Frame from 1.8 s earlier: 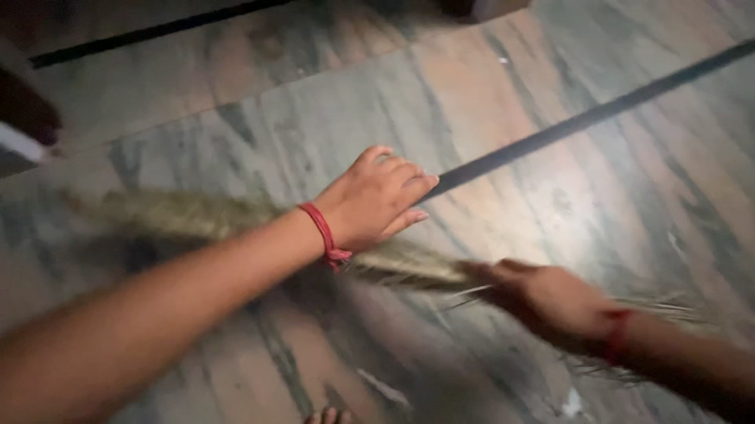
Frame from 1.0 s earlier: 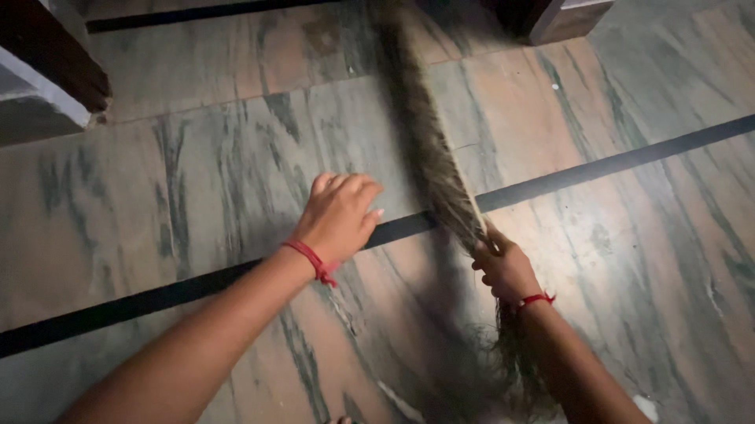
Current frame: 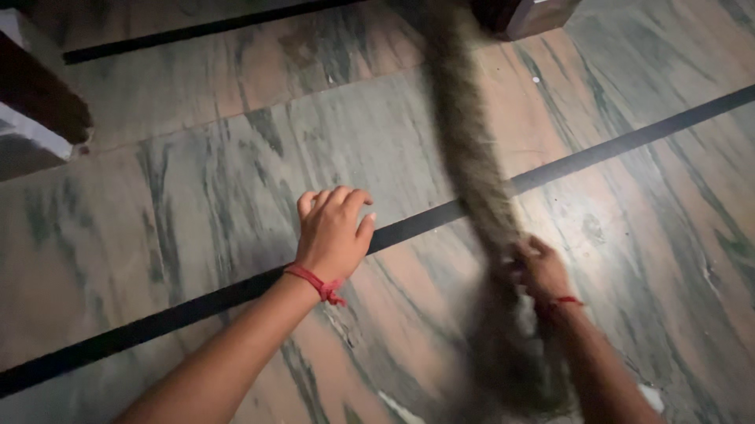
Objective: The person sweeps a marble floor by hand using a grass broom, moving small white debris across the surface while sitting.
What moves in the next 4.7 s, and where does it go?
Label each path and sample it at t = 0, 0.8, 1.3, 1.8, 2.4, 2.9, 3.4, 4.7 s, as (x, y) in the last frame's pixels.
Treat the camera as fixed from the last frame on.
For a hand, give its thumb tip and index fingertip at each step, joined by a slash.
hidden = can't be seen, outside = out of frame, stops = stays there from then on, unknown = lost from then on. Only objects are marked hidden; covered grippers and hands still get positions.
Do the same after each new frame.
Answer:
dried grass broom: (481, 188) (501, 227) outside (676, 391) (664, 380) outside outside outside
left hand: (370, 216)/(368, 203) (490, 259)/(495, 224) (583, 324)/(590, 286) (597, 310)/(603, 275) (683, 371)/(707, 362) outside outside outside
right hand: (519, 242)/(512, 250) (565, 332)/(571, 305) outside outside outside outside outside outside

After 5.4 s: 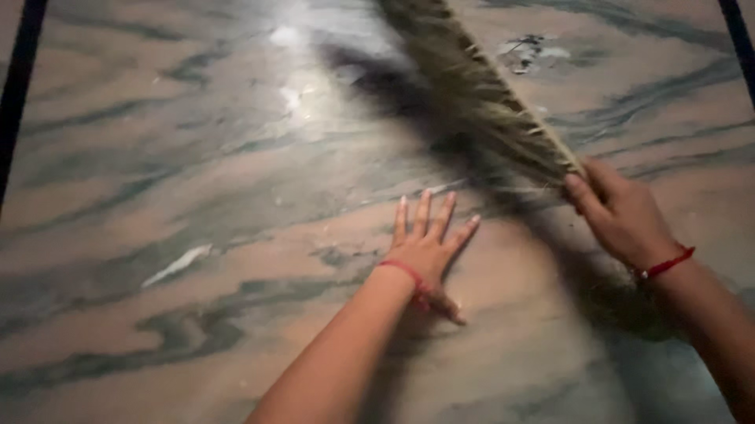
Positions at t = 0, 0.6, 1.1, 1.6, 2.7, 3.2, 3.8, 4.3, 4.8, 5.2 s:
dried grass broom: (501, 118) (431, 131) outside (307, 208) (159, 307) outside (371, 221) (294, 279) (299, 249) (286, 252)
left hand: (455, 326)/(477, 218) (257, 377)/(286, 344) outside outside outside outside (222, 406)/(202, 370) (291, 345)/(262, 303) (295, 297)/(264, 262) (307, 301)/(284, 263)
right hand: (572, 182)/(569, 175) (501, 189)/(514, 195) (378, 406)/(359, 383) (396, 261)/(413, 244) (238, 343)/(263, 334) outside (425, 307)/(434, 318) (365, 410)/(376, 370) (360, 365)/(374, 326) (357, 399)/(383, 320)

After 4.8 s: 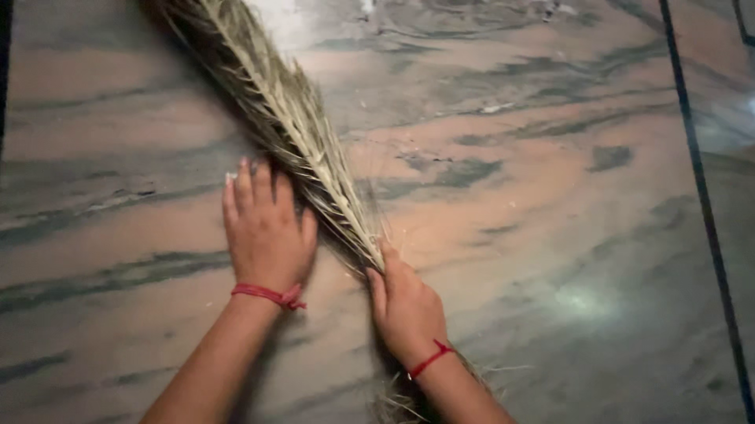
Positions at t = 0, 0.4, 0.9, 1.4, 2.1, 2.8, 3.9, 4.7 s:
dried grass broom: (313, 165) (315, 154) (551, 201) (738, 334) (671, 366) outside outside outside
left hand: (310, 210)/(279, 173) (316, 218)/(294, 180) (458, 281)/(473, 231) (589, 350)/(630, 330) (574, 377)/(621, 363) (569, 367)/(611, 343) (614, 349)/(669, 328) (594, 372)/(626, 347)
right hand: (372, 275)/(383, 241) (377, 297)/(401, 227) (518, 326)/(554, 284) (639, 386)/(690, 383) (580, 390)/(616, 385) outside outside outside

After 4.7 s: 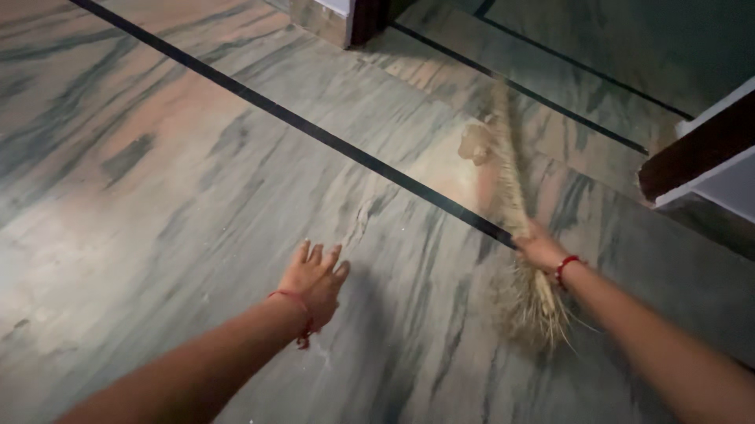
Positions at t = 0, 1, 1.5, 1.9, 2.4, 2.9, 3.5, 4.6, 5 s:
dried grass broom: (513, 194) (590, 156) (438, 134) (505, 142) (412, 152) (388, 186) (461, 181) (366, 168) (239, 271)
left hand: (335, 305)/(345, 262) (416, 216)/(398, 183) (412, 215)/(394, 183) (408, 215)/(390, 182) (407, 217)/(388, 184) (388, 281)/(374, 244) (304, 278)/(275, 252) (299, 300)/(257, 250) (283, 311)/(239, 271)
right hand: (517, 239)/(511, 224) (577, 188)/(578, 184) (476, 185)/(472, 171) (532, 187)/(534, 170) (451, 209)/(450, 194) (464, 247)/(456, 222) (473, 260)/(483, 239) (391, 250)/(400, 220) (328, 359)/(318, 318)

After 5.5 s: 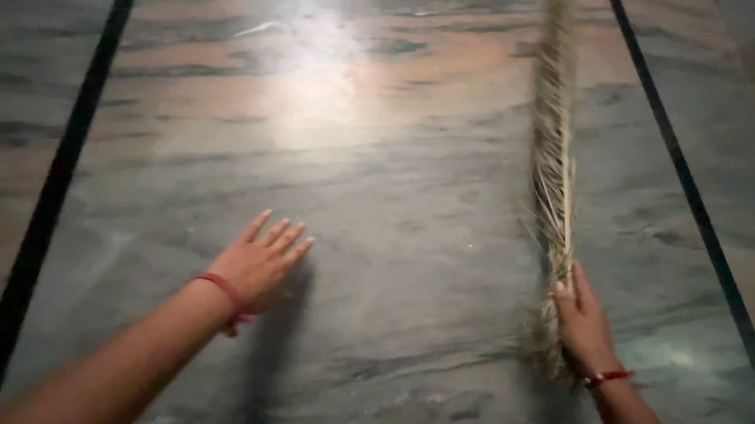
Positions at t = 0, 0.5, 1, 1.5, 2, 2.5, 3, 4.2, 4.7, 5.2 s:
dried grass broom: (554, 188) (404, 151) (66, 338) (142, 318) (79, 276) outside outside outside (15, 304) (48, 194)
left hand: (280, 285)/(307, 237) (164, 351)/(200, 282) outside outside outside outside outside outside (58, 382)/(14, 362) (29, 284)/(18, 233)
right hand: (559, 285)/(576, 264) (472, 263)/(474, 236) (294, 312)/(250, 307) (316, 276)/(297, 275) (218, 211)/(220, 195) outside (133, 270)/(93, 271) outside (7, 357)/outside (169, 277)/(163, 230)

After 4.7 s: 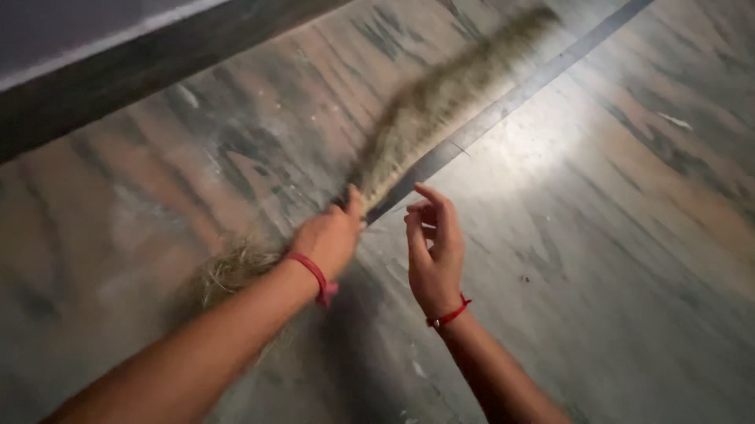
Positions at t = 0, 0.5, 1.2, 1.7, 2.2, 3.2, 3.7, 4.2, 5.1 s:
dried grass broom: (389, 159) (518, 142) (569, 232) (544, 237) outside outside outside (571, 421) outside
left hand: (355, 224)/(350, 187) (444, 177)/(471, 143) (486, 260)/(520, 223) (398, 228)/(453, 206) (335, 381)/(388, 408) (413, 384)/(449, 347) outside (466, 405)/(453, 379) outside
right hand: (409, 215)/(415, 188) (527, 272)/(564, 244) (529, 297)/(561, 269) (595, 340)/(623, 307) outside outside outside outside outside

